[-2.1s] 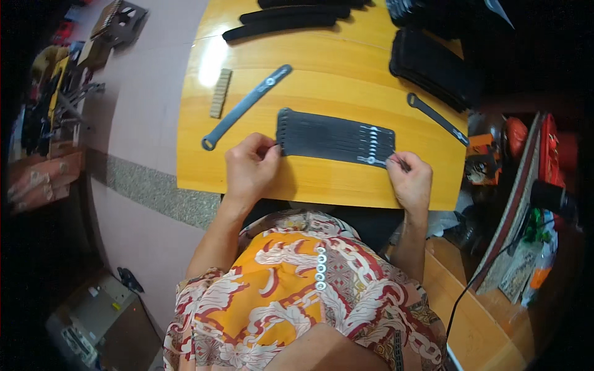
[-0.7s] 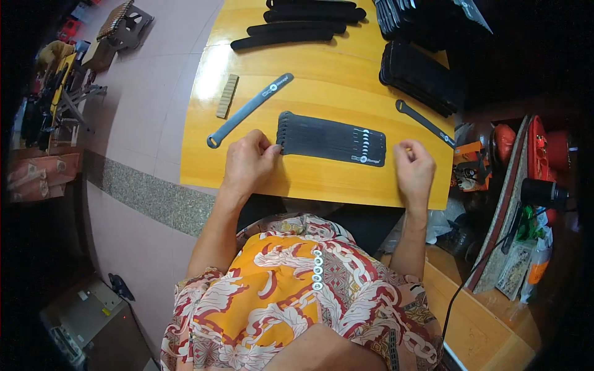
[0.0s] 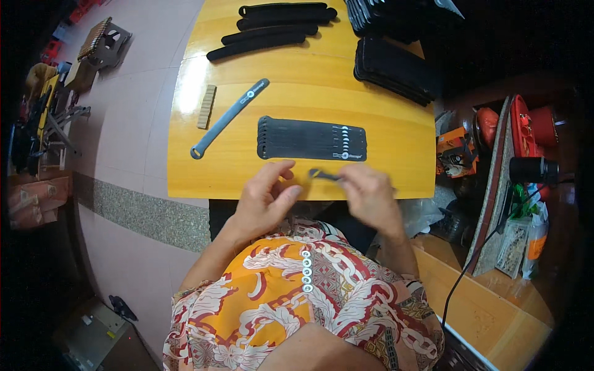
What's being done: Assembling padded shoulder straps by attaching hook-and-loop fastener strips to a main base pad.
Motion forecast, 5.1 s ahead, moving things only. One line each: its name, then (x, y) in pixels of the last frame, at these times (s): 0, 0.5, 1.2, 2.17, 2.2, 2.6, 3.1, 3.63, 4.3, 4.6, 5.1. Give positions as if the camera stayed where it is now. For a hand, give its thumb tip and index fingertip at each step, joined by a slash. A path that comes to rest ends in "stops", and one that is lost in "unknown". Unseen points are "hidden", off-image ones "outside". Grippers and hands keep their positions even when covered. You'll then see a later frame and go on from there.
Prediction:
black hook-and-loop strap: (342, 179) (313, 178) (314, 160) (313, 159) (313, 159) (314, 160) hidden hidden hidden hidden hidden
black hook-and-loop strap: (228, 117) (228, 117) (228, 117) (228, 117) (228, 117) (228, 117) (228, 117) (228, 119) (282, 156) (294, 161) (289, 165)
thin metal pick tool: hidden hidden (375, 162) (371, 158) (371, 158) (371, 158) (347, 139) (373, 140) hidden hidden hidden
left hand: (294, 190)/(291, 167) (264, 174)/(263, 175) (262, 158)/(259, 158) (259, 156)/(255, 156) (259, 156)/(255, 156) (260, 153)/(255, 156) (293, 163)/(285, 135) (224, 141)/(217, 130) (279, 190)/(272, 188) (275, 173)/(274, 169) (204, 109)/(208, 96)
right hand: (345, 182)/(343, 176) (363, 182)/(364, 176) (367, 162)/(367, 158) (363, 160)/(366, 159) (363, 160)/(366, 159) (366, 160)/(368, 159) (333, 136)/(343, 133) (387, 116)/(368, 119) (299, 167)/(295, 160) (303, 157)/(305, 149) (277, 192)/(288, 163)

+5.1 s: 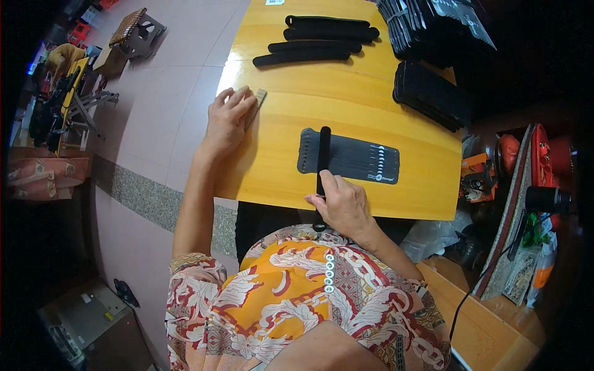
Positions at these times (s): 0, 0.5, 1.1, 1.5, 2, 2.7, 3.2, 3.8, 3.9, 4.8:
black hook-and-loop strap: (323, 176) (354, 168) (402, 175) (413, 186) (379, 187) (348, 193) (350, 191) (344, 179) stops
small ridged wooden block: (255, 108) (295, 151) (295, 148) (294, 149) (264, 122) stops
left hand: (245, 112)/(250, 100) (284, 157)/(289, 142) (284, 152)/(292, 138) (286, 153)/(291, 139) (263, 140)/(263, 118) (308, 189)/(314, 181) (302, 181)/(308, 168) (295, 169)/(294, 168) (295, 167)/(293, 168) (293, 165)/(290, 166)
right hand: (310, 200)/(324, 174) (359, 189)/(360, 178) (399, 184)/(400, 172) (420, 188)/(421, 171) (394, 199)/(394, 191) (388, 205)/(389, 199) (396, 199)/(392, 190) (392, 181)/(394, 179) stops

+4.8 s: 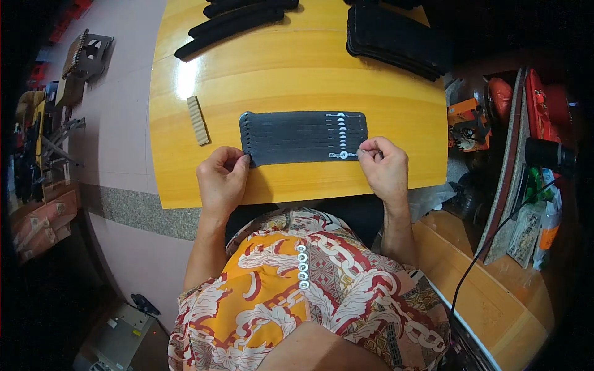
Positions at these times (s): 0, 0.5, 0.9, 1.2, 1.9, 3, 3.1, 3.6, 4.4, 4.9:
small ridged wooden block: (198, 121) (198, 121) (198, 121) (198, 121) (198, 121) (242, 137) (242, 136) (241, 138) (241, 137) (233, 139)
thin metal pick tool: (375, 154) (374, 153) (376, 140) (377, 130) (378, 103) hidden hidden hidden (254, 149) hidden
left hand: (244, 156)/(241, 157) (247, 156)/(246, 156) (248, 159)/(243, 156) (251, 149)/(241, 137) (281, 145)/(274, 111) (235, 154)/(239, 125) (235, 155)/(240, 126) (239, 154)/(241, 125) (241, 158)/(230, 117) (233, 149)/(221, 112)
right hand: (361, 151)/(364, 150) (363, 151)/(367, 149) (361, 152)/(370, 142) (345, 130)/(350, 119) (364, 91)/(355, 89) (320, 111)/(318, 107) (319, 111)/(318, 106) (316, 112)/(314, 107) (255, 142)/(250, 134) (341, 109)/(345, 102)

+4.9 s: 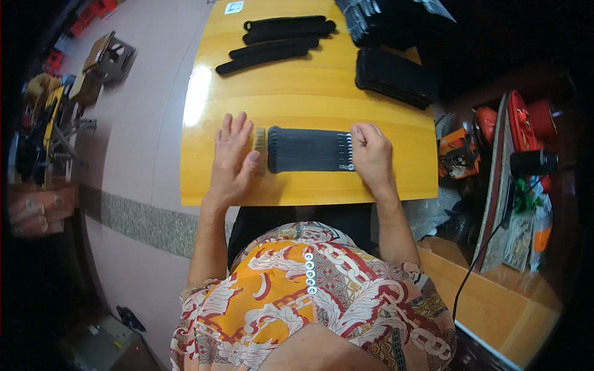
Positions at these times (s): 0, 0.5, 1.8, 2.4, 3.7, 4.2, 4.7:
sheet of overlapped black straps: (318, 150) (326, 151) (377, 122) (401, 71) (391, 76) (395, 75) (399, 73)
left hand: (260, 157)/(254, 123) (310, 169)/(312, 138) (317, 108)/(316, 111) (368, 50)/(364, 57) (360, 64)/(359, 45) (357, 54)/(354, 37) (325, 149)/(327, 136)
right hand: (351, 130)/(354, 126) (358, 144)/(360, 145) (426, 121)/(417, 118) (434, 78)/(432, 80) (423, 84)/(423, 77) (433, 82)/(425, 80) (423, 143)/(424, 133)

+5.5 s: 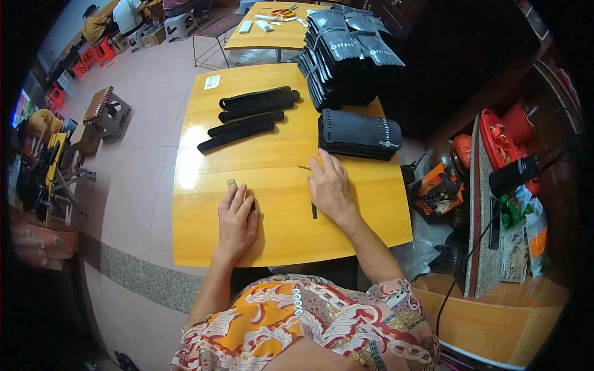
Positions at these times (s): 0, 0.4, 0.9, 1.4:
black smartphone: (495, 225) (495, 225) (493, 216) (492, 213)
left hand: (253, 213)/(251, 198) (245, 214)/(244, 200) (242, 210)/(240, 194) (239, 209)/(235, 194)
right hand: (315, 175)/(316, 159) (420, 231)/(427, 222) (489, 230)/(501, 225) (485, 226)/(499, 215)

